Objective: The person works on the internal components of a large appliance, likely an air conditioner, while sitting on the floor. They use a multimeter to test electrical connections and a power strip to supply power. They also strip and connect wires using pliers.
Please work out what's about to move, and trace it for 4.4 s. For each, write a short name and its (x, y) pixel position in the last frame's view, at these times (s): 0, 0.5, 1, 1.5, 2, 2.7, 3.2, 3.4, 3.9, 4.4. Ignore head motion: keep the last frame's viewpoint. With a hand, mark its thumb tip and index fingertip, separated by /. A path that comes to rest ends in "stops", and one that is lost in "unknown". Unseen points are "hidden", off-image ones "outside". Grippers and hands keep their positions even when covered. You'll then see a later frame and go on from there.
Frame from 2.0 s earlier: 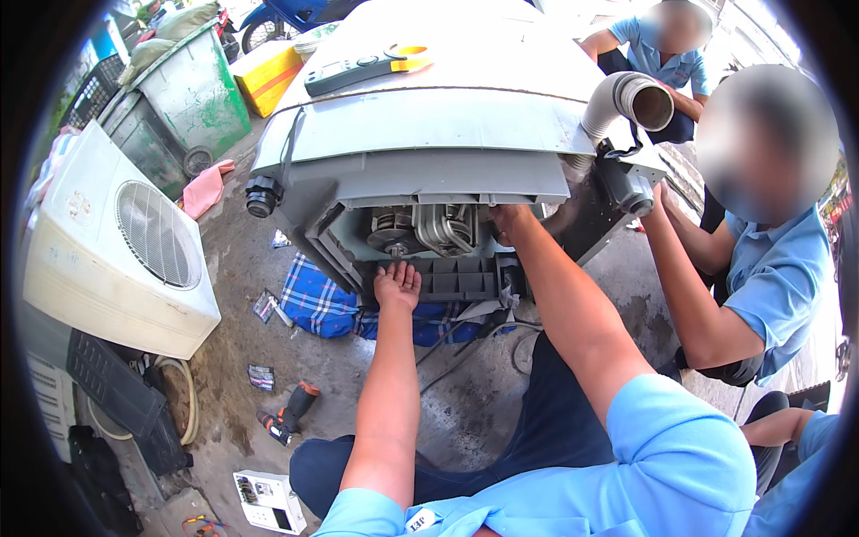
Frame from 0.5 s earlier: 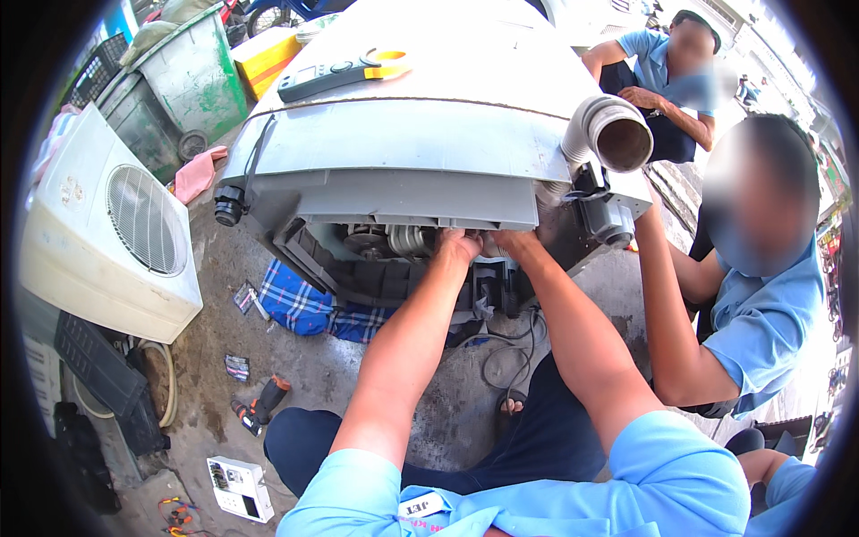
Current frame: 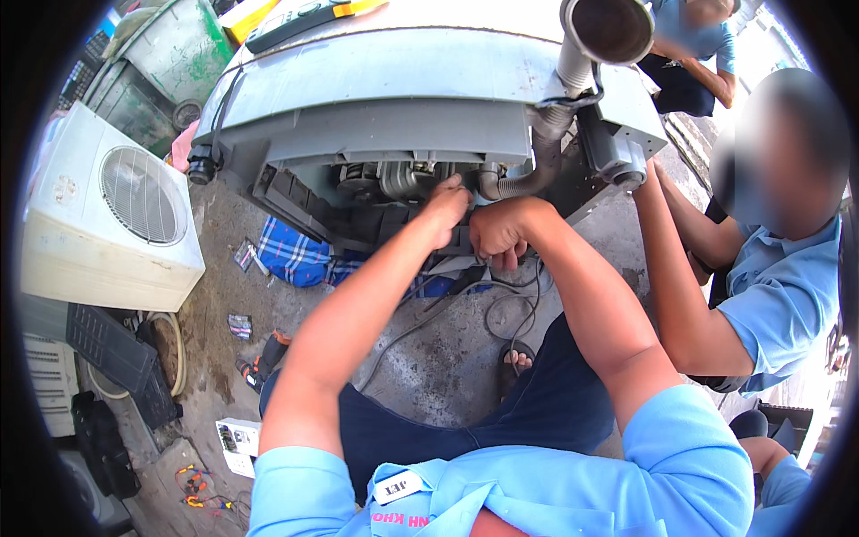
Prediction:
gray corrugated drain hose: (557, 114) (581, 107) (589, 103) (580, 110) (584, 111) (545, 117) (566, 121) (562, 120) (580, 116) (580, 111)
left hand: (468, 192)/(461, 177) (416, 260)/(425, 253) (376, 265)/(390, 258) (399, 272)/(398, 253) (401, 281)/(398, 258) (393, 287)/(389, 265) (399, 286)/(396, 264) (396, 285)/(391, 261) (388, 290)/(386, 263) (391, 279)/(391, 252)
right hand: (484, 256)/(492, 260) (505, 158)/(503, 149) (500, 113)/(498, 110) (438, 212)/(462, 217) (498, 140)/(504, 121) (465, 145)/(482, 113) (475, 153)/(480, 125) (473, 158)/(481, 126) (483, 150)/(488, 128) (493, 136)/(505, 111)

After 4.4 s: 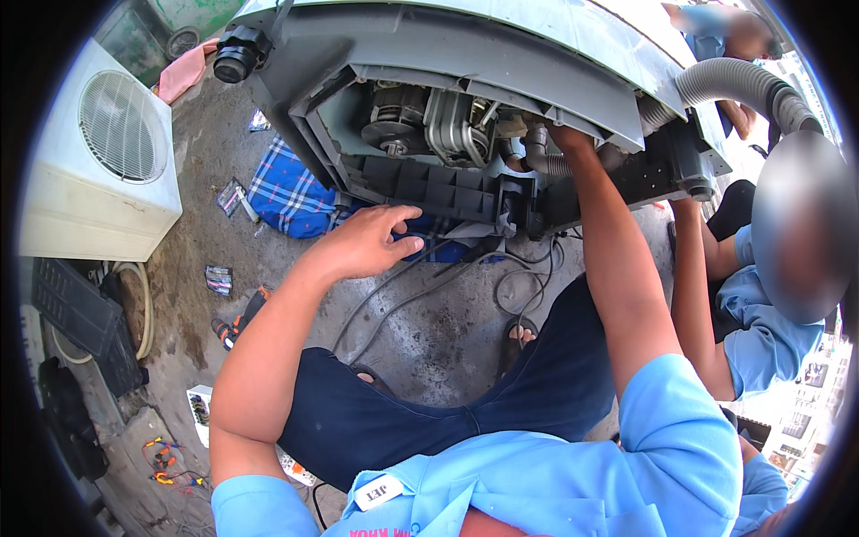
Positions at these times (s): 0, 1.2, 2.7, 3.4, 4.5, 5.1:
yellow and gray clamp meter: outside outside outside (493, 192) (377, 343) (439, 336)
gray corrugated drain hose: (655, 111) (648, 128) stops
left hand: (420, 244)/(417, 212) (347, 196)/(365, 200) outside (563, 346)/(589, 226) (421, 388)/(398, 356) (481, 378)/(472, 354)
right hand: (530, 106)/(547, 84) (339, 220)/(331, 210) (441, 377)/(436, 369) (495, 464)/(522, 432) (403, 413)/(402, 353) (460, 409)/(491, 329)

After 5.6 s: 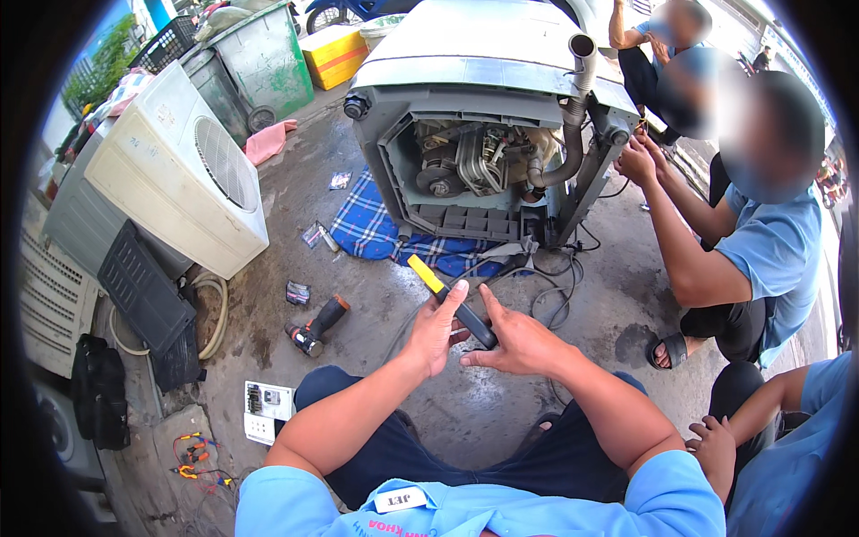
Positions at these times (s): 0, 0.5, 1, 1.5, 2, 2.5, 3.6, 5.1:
yellow and gray clamp meter: (452, 302) (409, 268) (347, 260) (332, 285) (350, 284) (379, 288) (435, 309) (235, 350)
black power cord with plug: (526, 264) (526, 264) (526, 264) (526, 264) (540, 291) (572, 248) (602, 308) (573, 305)
gray power cable: (470, 285) (470, 285) (470, 285) (443, 314) (467, 343) (469, 401) (501, 391) (501, 391)
left hand: (462, 282)/(463, 296) (402, 246)/(412, 259) (322, 235)/(345, 242) (309, 263)/(334, 272) (323, 259)/(355, 273) (364, 265)/(383, 283) (438, 316)/(419, 309) (229, 329)/(246, 348)
right hand: (466, 366)/(492, 287) (487, 368)/(501, 338) (473, 374)/(476, 349) (481, 296)/(471, 282) (524, 326)/(516, 315) (554, 393)/(561, 390) (617, 341)/(617, 341) (591, 318)/(599, 307)

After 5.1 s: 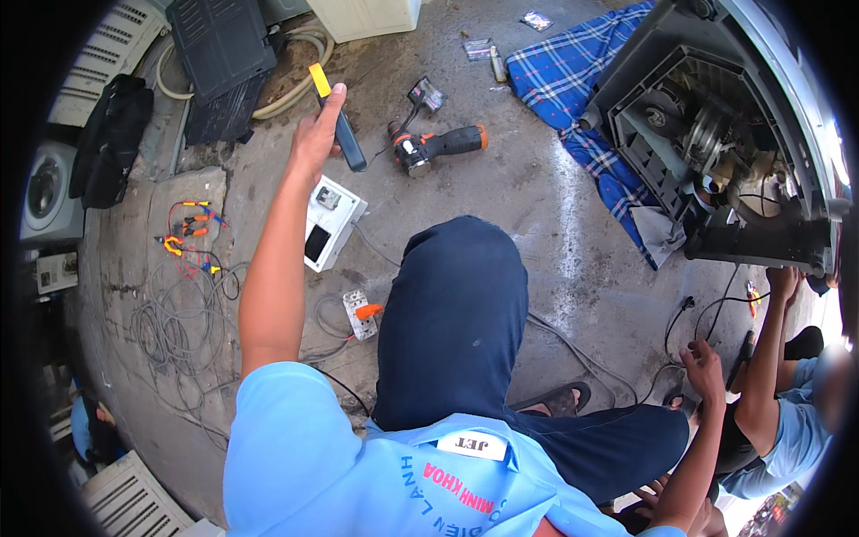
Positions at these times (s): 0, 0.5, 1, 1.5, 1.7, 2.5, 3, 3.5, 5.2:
yellow and gray clamp meter: (338, 121) (264, 300) (279, 288) stops
left hand: (339, 90)/(342, 122) (277, 296)/(251, 299) (260, 239)/(244, 260) (395, 132)/(346, 102) (229, 182)/(221, 203) (339, 140)/(322, 134) (664, 301)/(676, 249) (593, 325)/(604, 281) (605, 316)/(604, 266)
right hand: (685, 352)/(693, 347) (660, 356)/(666, 349) (660, 377)/(666, 372) (662, 388)/(666, 386) (652, 377)/(656, 374) (719, 255)/(733, 237) (633, 330)/(639, 311) (619, 333)/(628, 315) (631, 325)/(639, 307)

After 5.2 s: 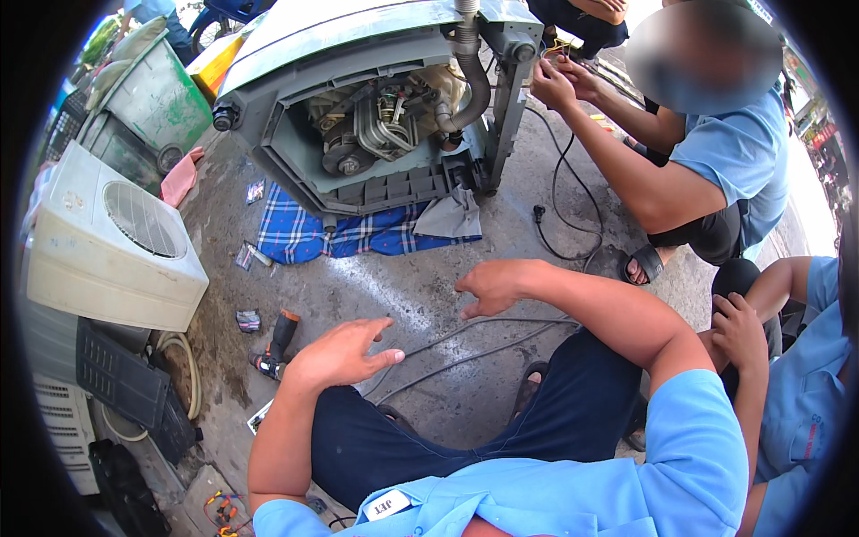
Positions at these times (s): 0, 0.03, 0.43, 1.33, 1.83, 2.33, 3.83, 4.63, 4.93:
left hand: (402, 358)/(384, 322) (402, 358)/(384, 322) (400, 356)/(384, 321) (388, 364)/(371, 336) (307, 417)/(292, 402) (286, 452)/(282, 442) (255, 452)/(256, 446) (248, 488)/(247, 486) (242, 472)/(249, 473)
right hand: (464, 316)/(466, 291) (464, 316)/(466, 291) (464, 315)/(468, 290) (466, 317)/(463, 302) (428, 382)/(424, 381) (397, 462)/(393, 449) (444, 288)/(451, 270) (543, 256)/(557, 234) (537, 248)/(542, 240)

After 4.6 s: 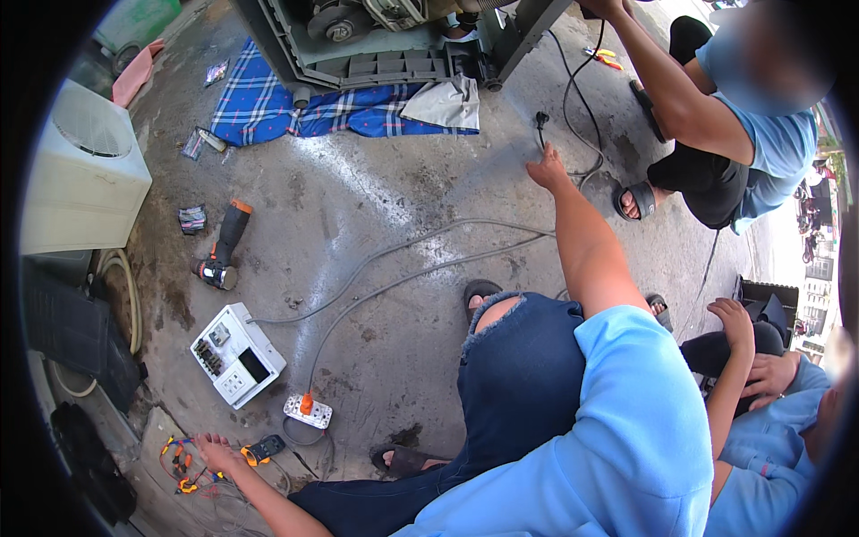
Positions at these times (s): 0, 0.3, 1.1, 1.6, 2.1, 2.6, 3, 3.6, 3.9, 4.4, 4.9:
white electrical test box: (238, 354) (238, 354) (238, 354) (234, 351) (244, 368) (339, 351) (404, 317) (401, 325) stops
black power cord with plug: (542, 134) (531, 137) (511, 168) (419, 166) (444, 163) (447, 149) (441, 122) (441, 324) (404, 346) (431, 378) (427, 355)
left hand: (200, 436)/(198, 434) (190, 417)/(198, 417) (252, 365)/(204, 381) (250, 363)/(200, 375) (236, 378)/(206, 395) (332, 386)/(269, 371) (417, 331)/(339, 331) (259, 354)/(222, 335) (255, 401)/(239, 391) (224, 378)/(209, 366) (217, 370)/(205, 357)
right hand: (530, 166)/(546, 147) (524, 156)/(530, 150) (538, 162)/(539, 154) (437, 160)/(443, 158) (452, 152)/(457, 158) (447, 135)/(443, 142) (421, 139)/(429, 128) (442, 306)/(443, 287) (419, 328)/(414, 319) (445, 357)/(445, 345) (440, 339)/(440, 328)

